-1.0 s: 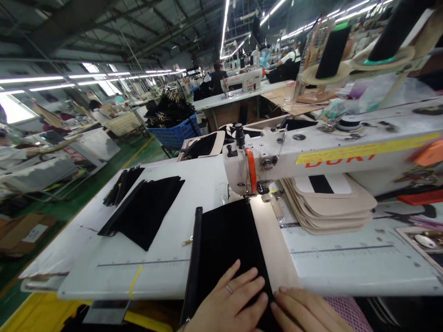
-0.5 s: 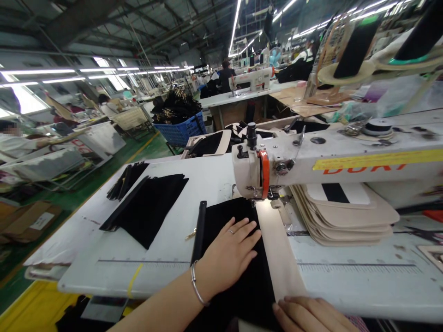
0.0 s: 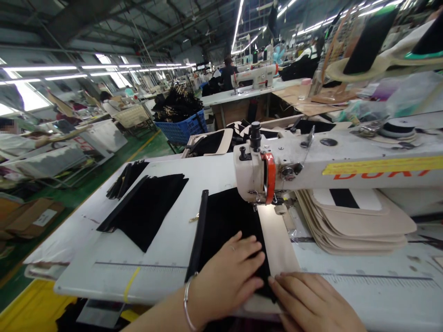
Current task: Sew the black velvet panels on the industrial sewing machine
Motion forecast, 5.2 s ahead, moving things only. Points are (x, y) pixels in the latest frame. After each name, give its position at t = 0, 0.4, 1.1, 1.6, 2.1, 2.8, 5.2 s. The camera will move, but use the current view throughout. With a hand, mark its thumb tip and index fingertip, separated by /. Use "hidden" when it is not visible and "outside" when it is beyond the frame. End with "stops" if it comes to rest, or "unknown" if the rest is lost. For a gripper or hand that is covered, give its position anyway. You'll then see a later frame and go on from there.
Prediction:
black zippered velvet panel on beige backing: (241, 242) (239, 222) (233, 197) (228, 183) (228, 181) (212, 165) (197, 152)
left hand: (262, 280)/(269, 259) (258, 276)/(267, 271) (251, 233)/(261, 229) (249, 215)/(257, 214) (249, 216)/(256, 214) (222, 195)/(228, 190) (200, 172)/(200, 166)
right hand: (285, 304)/(272, 283) (282, 291)/(272, 271) (272, 249)/(263, 234) (266, 231)/(259, 214) (267, 231)/(259, 215) (267, 233)/(260, 216) (236, 240)/(230, 225)

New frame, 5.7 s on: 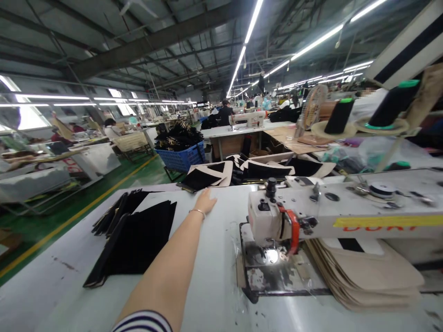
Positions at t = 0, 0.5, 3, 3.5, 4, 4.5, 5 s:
beige rounded panel: (363, 261) (363, 261) outside (286, 325) (285, 321) (288, 326) outside
black velvet panel with zipper: (135, 243) (135, 243) (135, 243) (135, 243) (140, 239) (147, 240) outside
small metal thread snips: (323, 300) outside hidden hidden hidden hidden hidden
left hand: (217, 198)/(214, 190) (225, 256)/(228, 239) (271, 280)/(277, 268) (204, 263)/(207, 246) (159, 250)/(160, 245) (163, 259)/(170, 255) (223, 252)/(221, 248)

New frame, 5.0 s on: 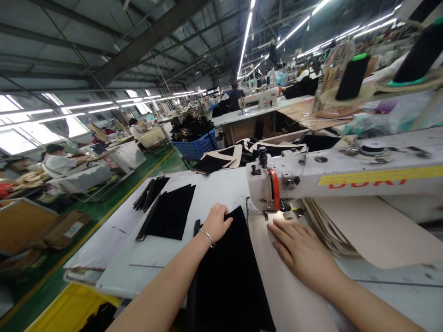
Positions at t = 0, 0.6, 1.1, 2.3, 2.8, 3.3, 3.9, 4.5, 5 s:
beige rounded panel: (287, 277) (296, 268) (290, 261) (302, 265) (297, 259) (282, 234) (278, 219) (273, 212) (273, 212)
black velvet panel with zipper: (228, 277) (252, 274) (253, 270) (252, 270) (252, 265) (246, 236) (244, 213) (237, 195) (237, 190)
left hand: (232, 218)/(230, 215) (259, 221)/(257, 222) (268, 235)/(272, 229) outside/(292, 329) (279, 280)/(286, 256) (279, 302)/(288, 289) (270, 259)/(279, 259) (264, 229)/(269, 230) (259, 220)/(267, 221)

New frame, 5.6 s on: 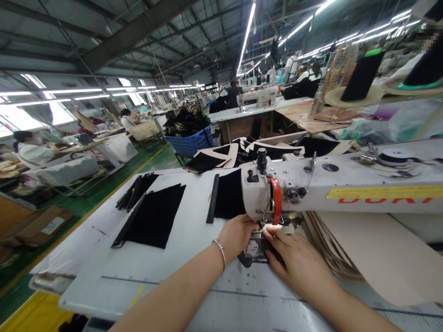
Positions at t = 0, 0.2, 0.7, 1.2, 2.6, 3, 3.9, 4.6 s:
beige rounded panel: (272, 227) (272, 227) (240, 180) (221, 161) stops
black velvet panel with zipper: (228, 196) (228, 198) (221, 178) (211, 160) stops
beige rounded panel: (388, 254) (388, 254) (388, 254) (388, 254) outside (339, 327) (306, 323) (285, 311)
left hand: (254, 230)/(261, 232) (253, 233)/(262, 233) (231, 210)/(239, 206) (212, 183)/(207, 176) (286, 301)/(290, 278) (297, 319)/(324, 294) (288, 304)/(295, 278) (268, 265)/(272, 243)
right hand: (274, 252)/(265, 233) (274, 253)/(264, 236) (275, 253)/(268, 236) (278, 254)/(266, 242) unknown

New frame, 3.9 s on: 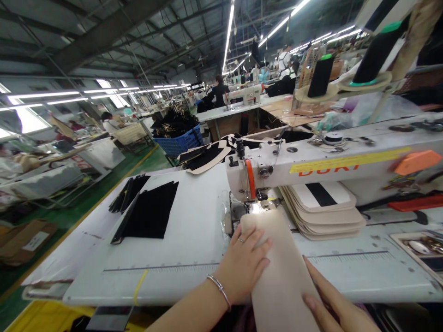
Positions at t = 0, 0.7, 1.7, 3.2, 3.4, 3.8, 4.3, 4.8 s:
beige rounded panel: (280, 269) (268, 267) (262, 254) (266, 265) (274, 265) stops
black velvet panel with zipper: (147, 214) (147, 214) (149, 213) hidden (229, 271) (238, 265) stops
left hand: (270, 262)/(275, 242) (255, 237)/(257, 220) (153, 212)/(153, 213) unknown
right hand: (306, 296)/(301, 255) (285, 267)/(280, 241) (259, 243)/(252, 223) (257, 231)/(251, 216) (259, 231)/(251, 216) (257, 232)/(251, 214) stops

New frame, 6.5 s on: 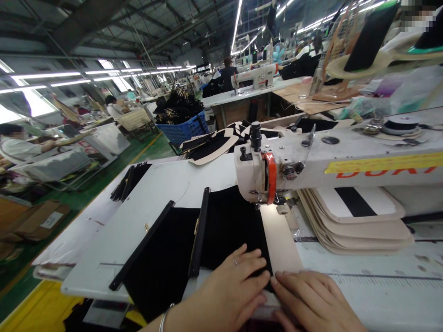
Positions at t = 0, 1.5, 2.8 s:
beige rounded panel: (280, 240) (269, 211) (253, 206)
black velvet panel with zipper: (230, 231) (223, 183) (223, 180)
left hand: (265, 297)/(273, 276) (251, 216)/(258, 214) (215, 175)/(210, 172)
right hand: (282, 308)/(273, 286) (268, 233)/(260, 214) (269, 231)/(261, 213)

